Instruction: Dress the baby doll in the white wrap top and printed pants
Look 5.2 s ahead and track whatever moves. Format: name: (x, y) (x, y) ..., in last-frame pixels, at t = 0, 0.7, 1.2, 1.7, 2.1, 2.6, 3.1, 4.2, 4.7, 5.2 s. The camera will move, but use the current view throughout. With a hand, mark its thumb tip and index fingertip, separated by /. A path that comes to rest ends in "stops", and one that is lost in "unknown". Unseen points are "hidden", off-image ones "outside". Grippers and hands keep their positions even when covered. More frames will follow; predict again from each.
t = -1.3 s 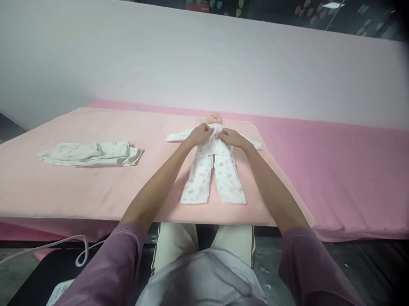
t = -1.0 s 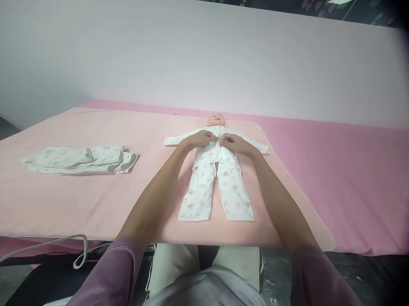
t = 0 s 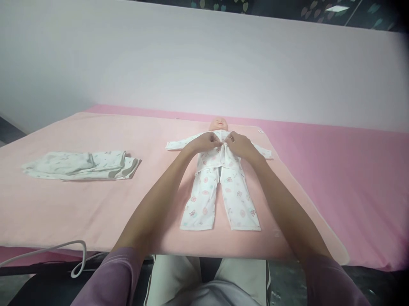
white printed wrap top: (220, 151) (219, 151) (219, 152) (220, 150) (220, 150) (221, 149) (221, 146) (186, 171) stops
pink-printed baby pants: (220, 196) (220, 196) (220, 196) (220, 196) (220, 196) (220, 196) (220, 196) (218, 182) (220, 192) (221, 203)
left hand: (223, 146)/(217, 147) (220, 140)/(219, 138) (221, 139)/(220, 139) (223, 131)/(216, 135) (221, 132)/(216, 135) (221, 132)/(217, 136) (219, 147)/(215, 138) (215, 148)/(209, 142) (213, 173)/(207, 162) (215, 199)/(207, 186)
right hand: (225, 140)/(226, 144) (221, 136)/(227, 142) (223, 137)/(226, 139) (223, 130)/(225, 133) (221, 132)/(223, 135) (221, 131)/(224, 135) (230, 145)/(229, 141) (229, 147)/(232, 140) (230, 175)/(235, 164) (230, 197)/(236, 184)

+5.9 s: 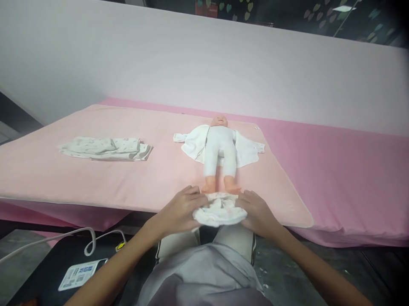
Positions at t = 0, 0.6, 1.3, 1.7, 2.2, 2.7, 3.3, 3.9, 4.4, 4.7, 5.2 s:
white printed wrap top: (196, 142) (196, 142) (196, 142) (196, 142) (196, 142) (196, 142) (181, 143) (197, 140) (220, 144) (235, 147) (242, 146)
pink-printed baby pants: (220, 210) (250, 159) (262, 159) (260, 154) (168, 145) (86, 172) stops
left hand: (210, 215)/(208, 209) (255, 105)/(237, 109) (311, 95)/(268, 96) (386, 6)/(297, 81) unknown
right hand: (237, 210)/(239, 213) (296, 118)/(298, 122) (324, 143)/(310, 135) (287, 95)/(347, 2) (196, 192)/(193, 178) (138, 174)/(148, 166) (211, 137)/(212, 132) (209, 135)/(212, 128) (216, 131)/(217, 124) (231, 133)/(230, 128) (241, 144)/(239, 137)

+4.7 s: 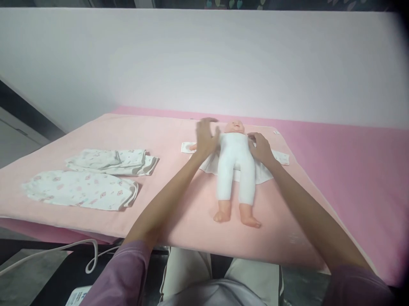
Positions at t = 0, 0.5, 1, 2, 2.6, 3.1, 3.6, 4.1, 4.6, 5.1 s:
baby doll: (236, 155) (236, 157) (229, 154) (231, 152) (351, 169) (388, 184) (395, 184) stops
white printed wrap top: (259, 166) (269, 164) (269, 168) (283, 175) (283, 175) (283, 175) (283, 175) (237, 162) (241, 160) (244, 203)
left hand: (216, 130)/(216, 123) (252, 149)/(250, 138) (242, 140)/(238, 131) (210, 145)/(204, 142) (311, 152)/(298, 148) (343, 160)/(333, 156) (216, 165)/(211, 164) (199, 153)/(194, 157) (220, 176)/(219, 166) (211, 232)/(214, 221)
right hand: (248, 141)/(246, 135) (259, 153)/(257, 144) (265, 159)/(262, 152) (249, 144)/(255, 143) (371, 147)/(375, 159) unknown

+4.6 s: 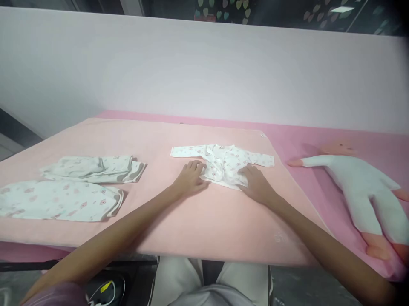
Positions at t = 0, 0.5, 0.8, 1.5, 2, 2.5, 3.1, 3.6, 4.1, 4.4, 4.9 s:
white printed wrap top: (224, 165) (225, 207) (225, 214) (226, 205) (226, 204) (225, 196) (226, 201) (225, 202) (227, 202) (226, 200) (229, 196)
left hand: (209, 180)/(208, 171) (198, 238)/(201, 227) (209, 180)/(211, 171) (187, 164)/(181, 162) (183, 160)/(182, 157) (215, 174)/(218, 174) (181, 165)/(174, 160) (176, 163)/(168, 161) (175, 161)/(167, 159) (201, 167)/(198, 157) (222, 156)/(216, 150)
right hand: (240, 183)/(236, 175) (264, 245)/(248, 226) (243, 183)/(241, 176) (269, 176)/(274, 175) (271, 175)/(274, 175) (213, 227)/(218, 225) (283, 186)/(289, 184) (287, 185)/(293, 182) (292, 185)/(292, 176) (262, 179)/(264, 173) (263, 169)/(266, 151)

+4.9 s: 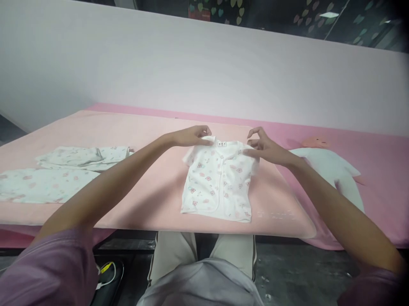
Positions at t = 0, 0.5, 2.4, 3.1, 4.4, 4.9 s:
white printed wrap top: (219, 179) (243, 120) (57, 189) (56, 189) (59, 192) (59, 192)
black smartphone: hidden hidden outside outside hidden (148, 258)
left hand: (213, 144)/(209, 140) (284, 26)/(287, 21) (23, 202)/(24, 193) (46, 203)/(21, 190) unknown
right hand: (246, 154)/(250, 140) (287, 58)/(281, 19) (79, 183)/(89, 178) (81, 174)/(88, 172) (164, 274)/(164, 283) (150, 293)/(158, 238)

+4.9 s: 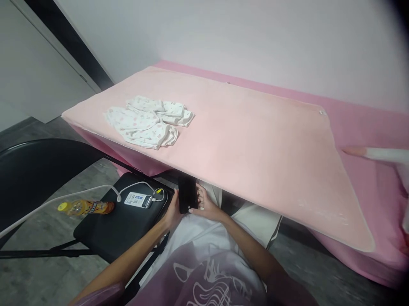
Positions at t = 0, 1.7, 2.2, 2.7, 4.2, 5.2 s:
black smartphone: (187, 194) (192, 192) (193, 196) (193, 196) (134, 238) hidden
left hand: (178, 188)/(188, 185) (184, 187)/(193, 185) (185, 190)/(193, 187) (184, 191)/(192, 186) (126, 237)/(135, 234) (139, 97)/(130, 99)
right hand: (188, 215)/(195, 184) (197, 185)/(195, 185) (195, 176)/(198, 167) (194, 181)/(195, 178) (221, 193)/(224, 200) (221, 198)/(225, 205)

